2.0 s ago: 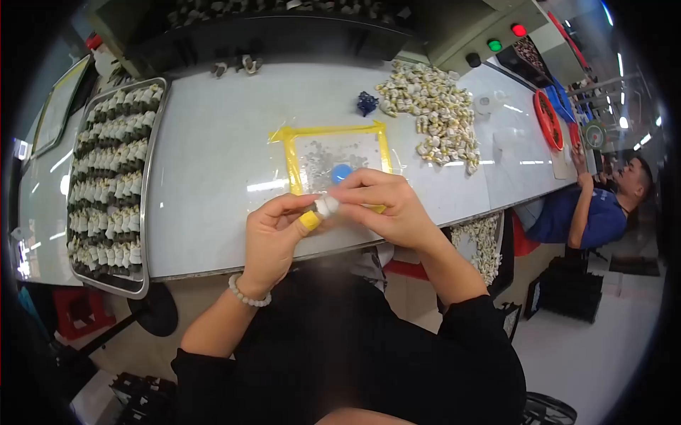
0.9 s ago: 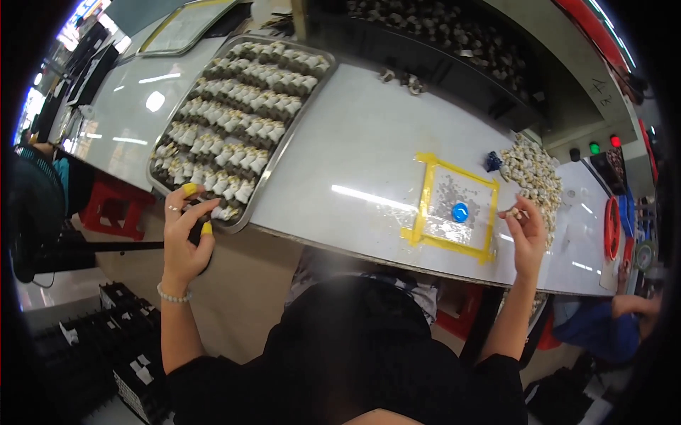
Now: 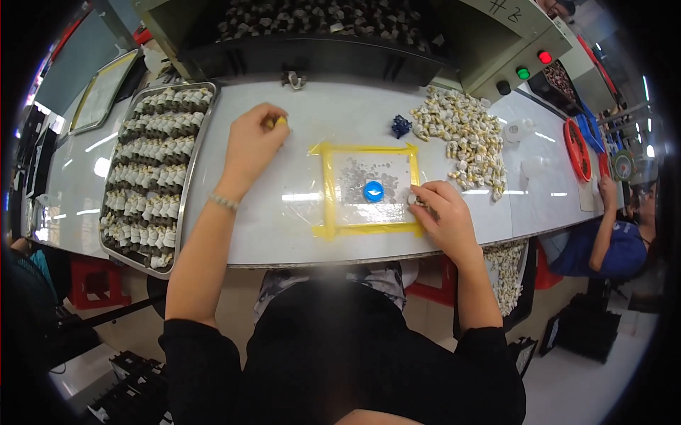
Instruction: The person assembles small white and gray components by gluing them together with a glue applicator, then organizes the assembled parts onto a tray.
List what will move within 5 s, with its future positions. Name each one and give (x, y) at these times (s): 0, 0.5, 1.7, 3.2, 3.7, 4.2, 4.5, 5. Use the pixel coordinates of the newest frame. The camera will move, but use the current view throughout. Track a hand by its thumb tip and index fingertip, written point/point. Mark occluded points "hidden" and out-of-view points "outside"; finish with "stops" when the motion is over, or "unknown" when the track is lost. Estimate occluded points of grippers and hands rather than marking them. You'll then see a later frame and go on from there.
white and gray figurine lower body: (270, 122) (335, 210) (347, 223) (134, 258) (135, 254) (133, 253) stops
white and gold figurine top: (415, 199) (382, 190) (358, 219) (139, 249) (141, 248) (139, 247) stops
white and gray figurine lower body: (288, 80) (288, 80) (288, 80) (288, 80) (288, 80) (291, 115) (293, 143) (300, 201)
white and gold figurine top: hidden hidden hidden (443, 164) (426, 172) (413, 193) (415, 198) (398, 193)
left hand: (285, 128)/(284, 120) (325, 217)/(330, 200) (335, 226)/(339, 210) (128, 270)/(126, 258) (124, 264)/(128, 250) (276, 117)/(283, 86) (304, 111)/(303, 94) (303, 210)/(309, 189)
right hand: (415, 207)/(416, 193) (387, 199)/(383, 183) (363, 232)/(355, 209) (443, 172)/(439, 158) (429, 179)/(425, 165) (417, 200)/(416, 188) (418, 207)/(418, 194) (406, 199)/(401, 185)

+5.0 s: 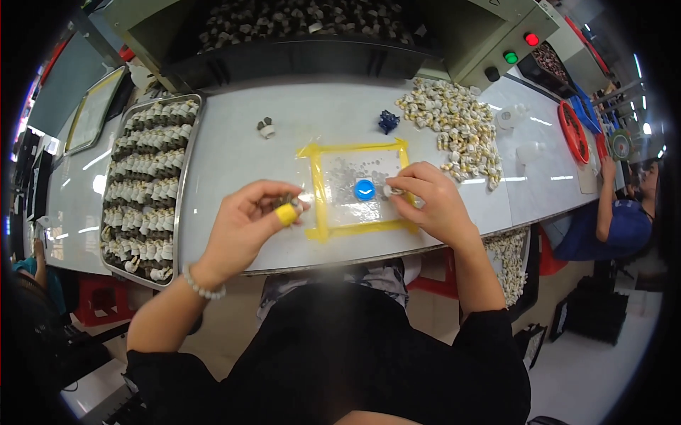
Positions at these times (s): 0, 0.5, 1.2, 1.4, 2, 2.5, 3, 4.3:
white and gray figurine lower body: (291, 205) (326, 227) (345, 217) (345, 222) (307, 246) (139, 248) (125, 248) hidden
white and gold figurine top: (390, 190) (369, 189) (363, 208) (356, 217) (321, 238) (142, 238) hidden hidden
metal tray filled with figurines: (149, 186) (149, 186) (149, 186) (149, 186) (149, 186) (149, 186) (149, 186) (84, 225)
left hand: (294, 214)/(299, 192) (315, 235)/(315, 212) (333, 223)/(335, 206) (337, 230)/(339, 213) (302, 259)/(294, 237) (137, 266)/(130, 249) (131, 242)/(117, 221) (87, 285)/(89, 278)
right hand: (399, 196)/(393, 181) (379, 194)/(370, 183) (370, 217)/(359, 193) (367, 223)/(356, 204) (466, 185)/(469, 172) (454, 171)/(453, 160) (455, 174)/(455, 163) (457, 169)/(455, 160)

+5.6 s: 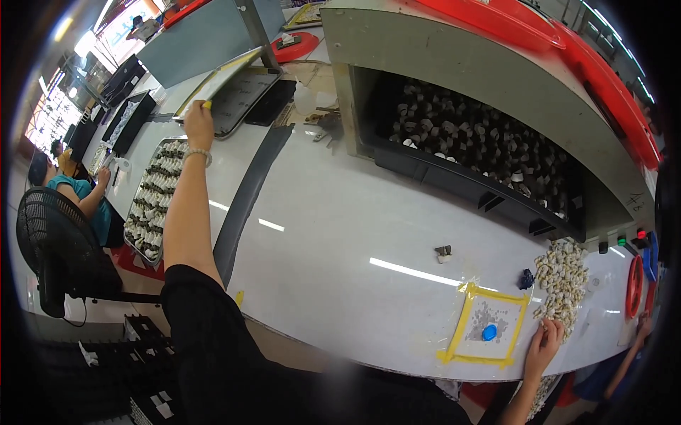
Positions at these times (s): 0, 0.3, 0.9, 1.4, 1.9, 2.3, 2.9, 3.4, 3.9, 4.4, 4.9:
white and gray figurine lower body: (444, 254) (444, 254) (444, 254) (444, 254) (444, 254) (444, 254) (458, 328) (467, 339) (471, 342) (474, 346) (471, 349)
white and gold figurine top: hidden hidden hidden (541, 319) (536, 321) (527, 325) (521, 330) (513, 335) (489, 328) (491, 340) (477, 347)
metal tray with yellow-taped liner: (218, 83) (199, 68) (257, 260) (287, 234) (277, 246) (271, 238) stops
left hand: (206, 106)/(205, 104) (152, 96)/(149, 93) (181, 355)/(177, 348) (201, 307)/(206, 295) (320, 317)/(334, 291) (418, 279)/(445, 256) (451, 334)/(461, 316) (460, 347)/(469, 323) (463, 349)/(466, 330) (464, 350)/(469, 335) (460, 352)/(465, 339)
right hand: (543, 330)/(545, 321) (543, 327)/(545, 319) (541, 321)/(543, 312) (539, 322)/(543, 314) (533, 326)/(540, 314) (523, 331)/(532, 316) (520, 337)/(527, 329) (511, 341)/(516, 330) (493, 333)/(492, 324) (491, 347)/(495, 332) (479, 354)/(481, 340)

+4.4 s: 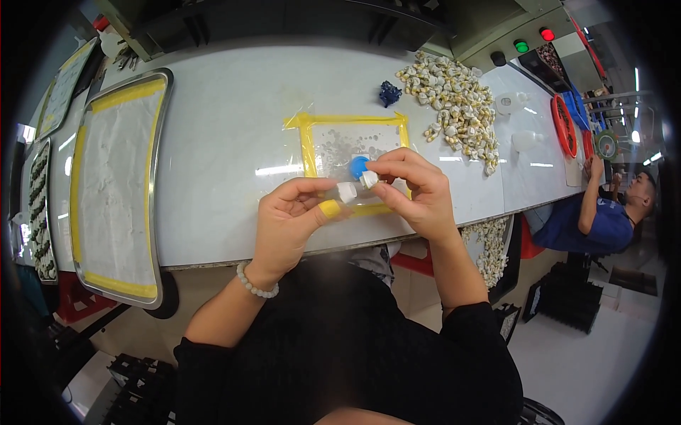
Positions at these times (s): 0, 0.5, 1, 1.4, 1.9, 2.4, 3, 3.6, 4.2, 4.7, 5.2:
white and gray figurine lower body: (343, 192) (343, 199) (143, 146) (153, 96) hidden hidden hidden hidden hidden hidden hidden
white and gold figurine top: (368, 178) (353, 194) (152, 132) (159, 89) hidden hidden hidden hidden hidden hidden hidden
white and gold figurine top: hidden hidden (438, 130) (433, 139) (417, 70) hidden hidden hidden hidden hidden hidden
left hand: (333, 202)/(332, 181) (331, 207)/(331, 189) (145, 162)/(134, 146) (152, 103)/(145, 92) (241, 13)/outside outside (301, 3)/outside (296, 7)/outside (306, 2)/outside outside outside
right hand: (374, 188)/(367, 165) (363, 203)/(353, 183) (438, 137)/(443, 125) (437, 148)/(436, 133) (425, 97)/(430, 70) outside (302, 3)/outside (315, 6)/outside (324, 21)/outside (322, 17)/outside (313, 2)/outside

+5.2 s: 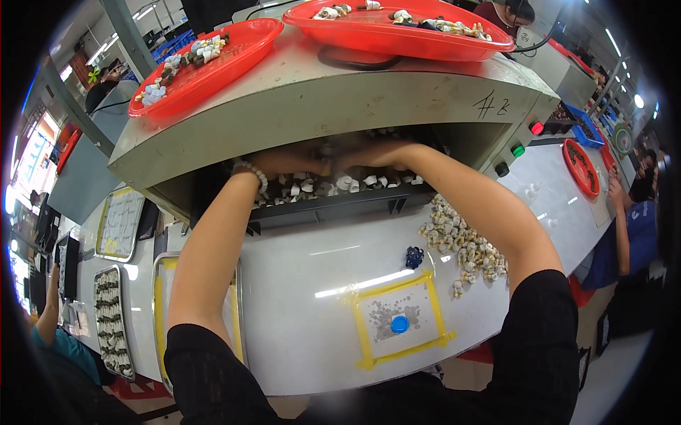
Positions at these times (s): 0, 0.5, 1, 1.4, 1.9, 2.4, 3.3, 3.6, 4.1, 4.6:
handful of white and gray parts: hidden hidden (340, 161) (343, 154) (337, 156) (317, 169) (288, 266) (300, 264) (293, 270) (293, 270)
left hand: (329, 178)/(325, 149) (328, 193)/(329, 149) (342, 172)/(340, 144) (338, 149)/(335, 136) (325, 148)/(322, 138) (310, 178)/(301, 142) (293, 285)/(282, 247) (274, 264)/(265, 238) (270, 285)/(260, 254) (349, 372)/(327, 340)
right hand: (336, 176)/(340, 149) (336, 173)/(335, 159) (336, 132)/(334, 139) (338, 122)/(340, 126) (337, 115)/(338, 122) (327, 139)/(319, 145) (284, 261)/(287, 235) (275, 273)/(265, 257) (535, 308)/(529, 305) (512, 256)/(524, 248)

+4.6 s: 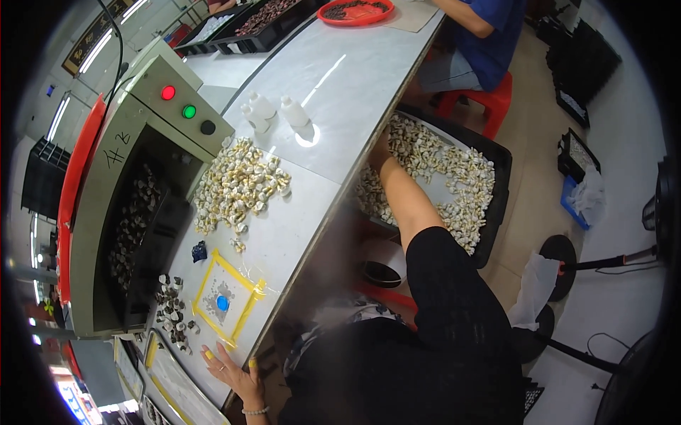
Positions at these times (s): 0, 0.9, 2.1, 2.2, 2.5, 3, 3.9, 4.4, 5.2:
handful of white and gray parts: hidden hidden hidden hidden hidden (146, 234) (151, 236) (140, 247) (159, 305)
left hand: (253, 357)/(216, 343) (170, 338)/(141, 325) (139, 249)/(126, 235) (141, 250)/(129, 236) (150, 254)/(140, 238) (157, 250)/(143, 228) (143, 240)/(141, 230) (131, 247)/(130, 239) (170, 315)/(149, 299)
right hand: (352, 140)/(360, 121) (268, 191)/(252, 178) (142, 242)/(132, 222) (142, 243)/(131, 224) (145, 245)/(132, 231) (152, 243)/(134, 228) (144, 236)/(147, 227) (143, 243)/(138, 242) (170, 308)/(147, 293)

